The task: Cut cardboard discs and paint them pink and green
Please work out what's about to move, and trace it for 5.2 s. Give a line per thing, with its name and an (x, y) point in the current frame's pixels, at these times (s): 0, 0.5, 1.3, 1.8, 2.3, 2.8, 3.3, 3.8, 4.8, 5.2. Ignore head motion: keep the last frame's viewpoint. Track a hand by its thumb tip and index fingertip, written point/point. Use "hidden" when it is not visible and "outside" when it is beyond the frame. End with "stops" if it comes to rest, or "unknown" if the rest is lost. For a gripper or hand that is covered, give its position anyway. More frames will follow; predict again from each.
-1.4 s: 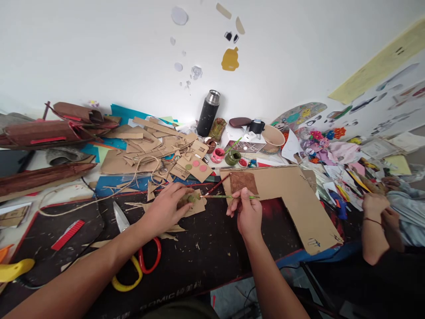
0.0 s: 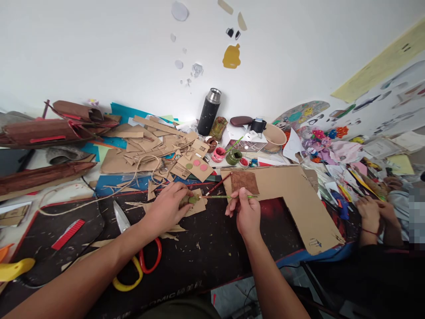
right hand: (243, 188)/(232, 197) (242, 188)/(231, 197) (246, 188)/(234, 197) (239, 189)/(228, 199) (241, 188)/(231, 198) (241, 188)/(231, 198) (243, 190)/(233, 199) (245, 190)/(233, 199) (246, 192)/(234, 201) (253, 188)/(241, 196)

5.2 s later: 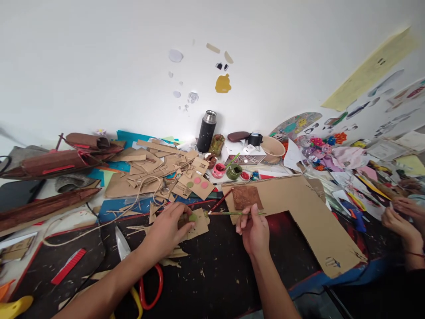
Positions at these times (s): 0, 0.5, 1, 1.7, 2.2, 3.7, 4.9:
small green cardboard disc: (193, 218) (182, 191) (185, 178) stops
small cardboard disc: hidden (180, 224) (180, 224) (180, 224) (180, 224) (186, 226) (192, 224)
left hand: (191, 220)/(188, 218) (183, 194)/(178, 192) (184, 181)/(181, 178) (184, 181)/(182, 177) (185, 180)/(181, 180) (187, 230)/(187, 220) (189, 227)/(187, 224)
right hand: (254, 204)/(243, 213) (255, 205)/(243, 213) (254, 205)/(242, 214) (253, 205)/(241, 214) (252, 205)/(241, 214) (252, 205)/(243, 215) (245, 203)/(237, 215)

